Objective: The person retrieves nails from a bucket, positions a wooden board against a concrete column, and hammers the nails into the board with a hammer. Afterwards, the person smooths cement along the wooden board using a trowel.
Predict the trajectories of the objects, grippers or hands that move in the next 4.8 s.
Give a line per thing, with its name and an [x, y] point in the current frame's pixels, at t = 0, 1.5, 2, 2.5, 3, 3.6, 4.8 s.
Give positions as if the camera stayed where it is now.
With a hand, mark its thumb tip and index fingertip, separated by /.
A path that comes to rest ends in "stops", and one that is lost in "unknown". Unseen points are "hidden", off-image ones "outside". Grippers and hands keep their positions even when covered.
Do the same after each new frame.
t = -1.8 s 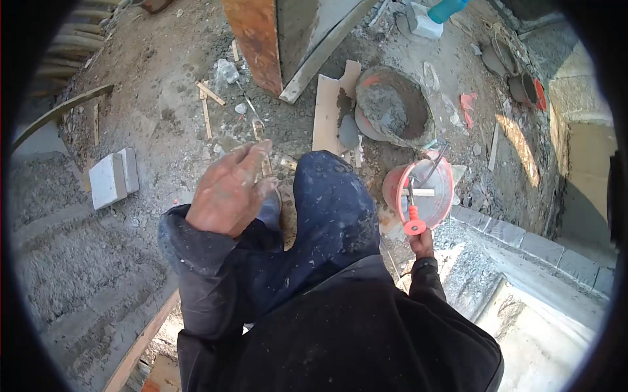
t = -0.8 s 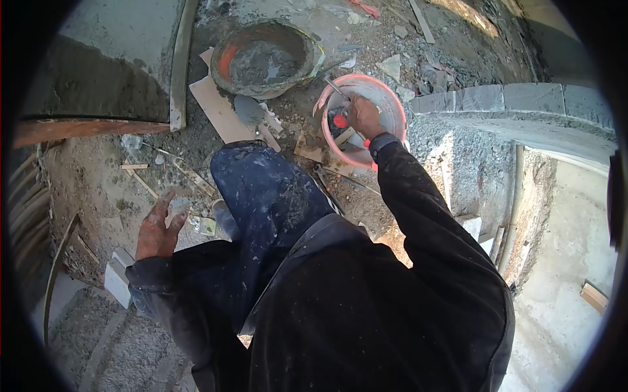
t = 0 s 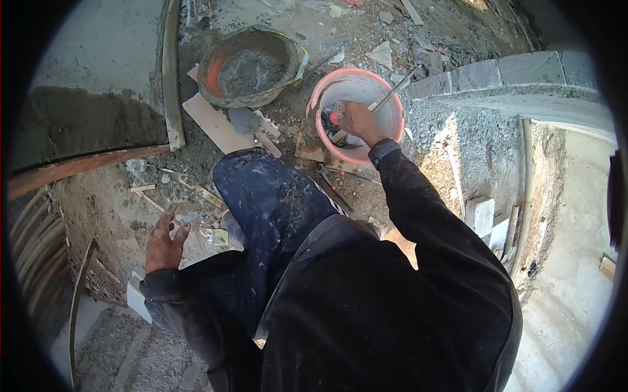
thin metal rod: [394, 90] [376, 93] stops
small metal nail: hidden hidden hidden hidden hidden [211, 183] [119, 268]
left hand: [185, 228]/[173, 204] [192, 234]/[180, 211] [196, 234]/[181, 212] [194, 237]/[180, 216] [193, 234]/[180, 214] [203, 202]/[213, 188] [122, 271]/[130, 273]
right hand: [338, 116]/[341, 110] [328, 139]/[327, 139] [320, 129]/[313, 124] [317, 125]/[317, 128] [326, 130]/[325, 135] [209, 165]/[205, 164] [176, 140]/[181, 138]

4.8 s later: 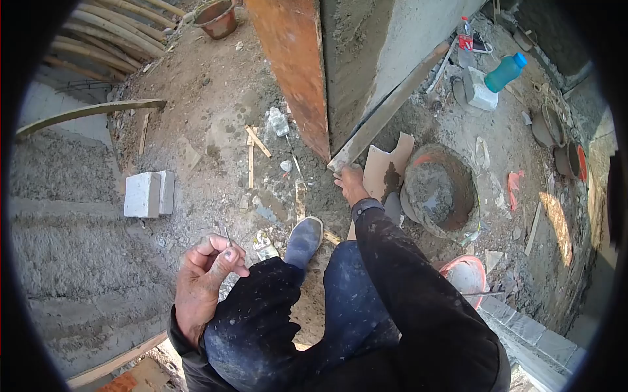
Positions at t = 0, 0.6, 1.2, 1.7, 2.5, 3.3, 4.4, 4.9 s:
small metal nail: [228, 235] [322, 205] hidden hidden [294, 116] [299, 102] [295, 102] [293, 101]
long wooden straightedge: [391, 105] [383, 178] [365, 156] [371, 127] [365, 128] [375, 114] [364, 121] [365, 130]
left hand: [234, 248]/[237, 257] [312, 217]/[317, 220] [314, 232]/[312, 234] [296, 220]/[293, 219] [295, 121]/[304, 124] [303, 109]/[309, 112] [299, 107]/[308, 111] [298, 106]/[306, 110]
right hand: [339, 161]/[339, 163] [328, 275]/[302, 252] [382, 134]/[384, 135] [387, 117]/[386, 109] [378, 105]/[379, 103] [383, 94]/[387, 93] [382, 91]/[383, 90] [383, 101]/[384, 105]

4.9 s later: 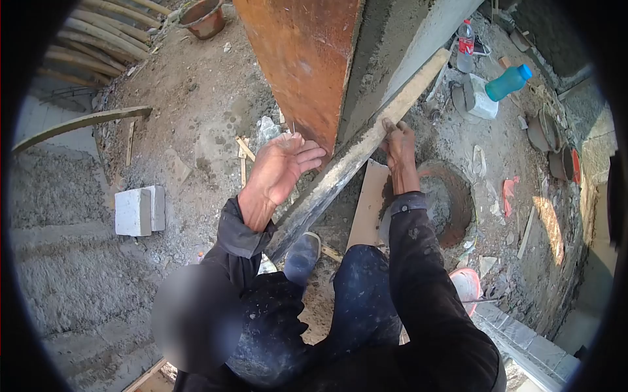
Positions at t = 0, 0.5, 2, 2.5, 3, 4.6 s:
small metal nail: [293, 127] [293, 131] hidden hidden [305, 136] hidden
long wooden straightedge: [365, 147] [371, 140] [385, 120] [391, 150] [385, 156] [385, 156]
left hand: [299, 133]/[308, 137] [300, 138]/[308, 140] [300, 135]/[310, 140] [300, 137]/[309, 140] [298, 138]/[304, 146] [253, 128]/[265, 131]
right hand: [386, 118]/[386, 121] [386, 121]/[388, 121] [393, 108]/[397, 104] [404, 133]/[416, 125] [391, 288]/[392, 286] [354, 272]/[351, 263]

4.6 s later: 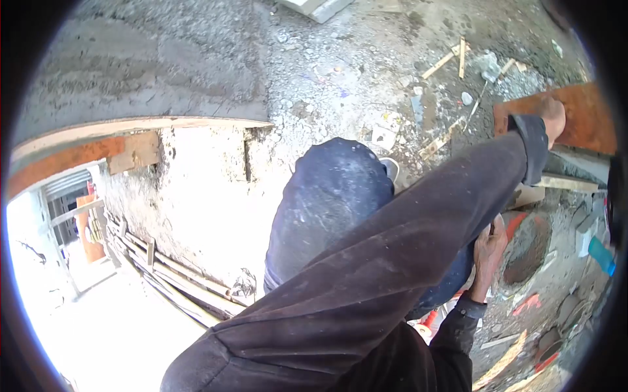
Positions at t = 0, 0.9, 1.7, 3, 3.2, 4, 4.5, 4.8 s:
claw hammer with wooden handle: hidden [393, 230] [498, 237] [579, 138] [579, 138] [579, 134] [557, 134] [550, 134]
left hand: [543, 71]/[540, 79] [557, 106]/[554, 117] [548, 105]/[548, 115] [543, 126]/[543, 123] [551, 118]/[549, 114] [544, 111]/[546, 109] [547, 120]/[548, 117] [547, 120]/[548, 115]
right hand: [489, 220]/[489, 212] [407, 211]/[406, 204] [491, 247]/[504, 225] [576, 167]/[585, 142] [577, 164]/[586, 143] [578, 165]/[587, 139] [567, 176]/[573, 136] [559, 174]/[562, 127]

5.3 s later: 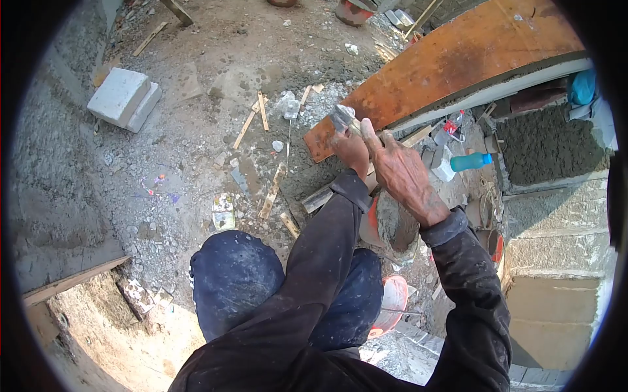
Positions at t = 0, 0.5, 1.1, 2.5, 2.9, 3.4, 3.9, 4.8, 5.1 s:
claw hammer with wooden handle: [357, 128] [379, 125] [348, 135] [329, 138] [331, 144] [337, 163] [359, 138] hidden hidden
left hand: [354, 124]/[356, 121] [346, 128]/[331, 122] [353, 129]/[344, 121] [357, 135]/[354, 127] [356, 134]/[354, 128] [348, 142]/[347, 129] [349, 145]/[348, 133] [433, 109]/[415, 68] [492, 79]/[482, 39]
right hand: [384, 155]/[373, 120] [401, 153]/[392, 118] [377, 163]/[358, 127] [354, 159]/[356, 148] [358, 164]/[358, 153] [362, 166]/[366, 154] [373, 165]/[376, 159] [331, 329]/[337, 325] [332, 326]/[332, 324]

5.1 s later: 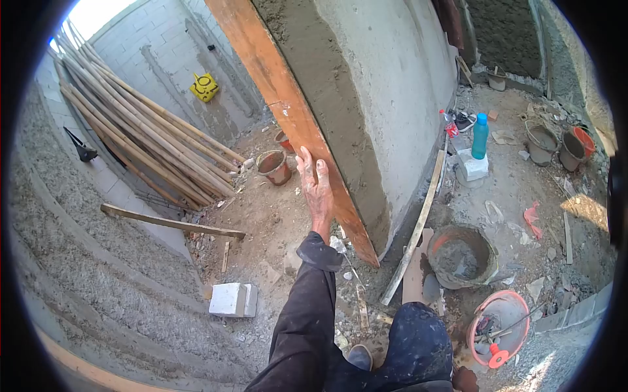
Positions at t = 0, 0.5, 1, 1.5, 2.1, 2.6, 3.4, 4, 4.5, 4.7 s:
claw hammer with wooden handle: hidden [462, 370] [462, 351] [457, 260] [270, 112] [239, 113] [226, 110] [283, 172] [466, 338] [450, 363]
left hand: [324, 163]/[303, 150] [328, 203]/[328, 196] [315, 153]/[297, 137] [314, 153]/[303, 136] [313, 141]/[284, 119] [310, 141]/[284, 121] [314, 142]/[285, 120] [316, 143]/[288, 120] [320, 138]/[302, 113] [327, 141]/[305, 116]
right hand: [454, 375]/[456, 373] [459, 383]/[461, 383] [458, 365]/[460, 354] [461, 283]/[460, 263] [302, 135]/[266, 104] [269, 123]/[231, 107] [252, 124]/[221, 105] [300, 201]/[278, 168] [459, 353]/[468, 346] [449, 372]/[454, 370]

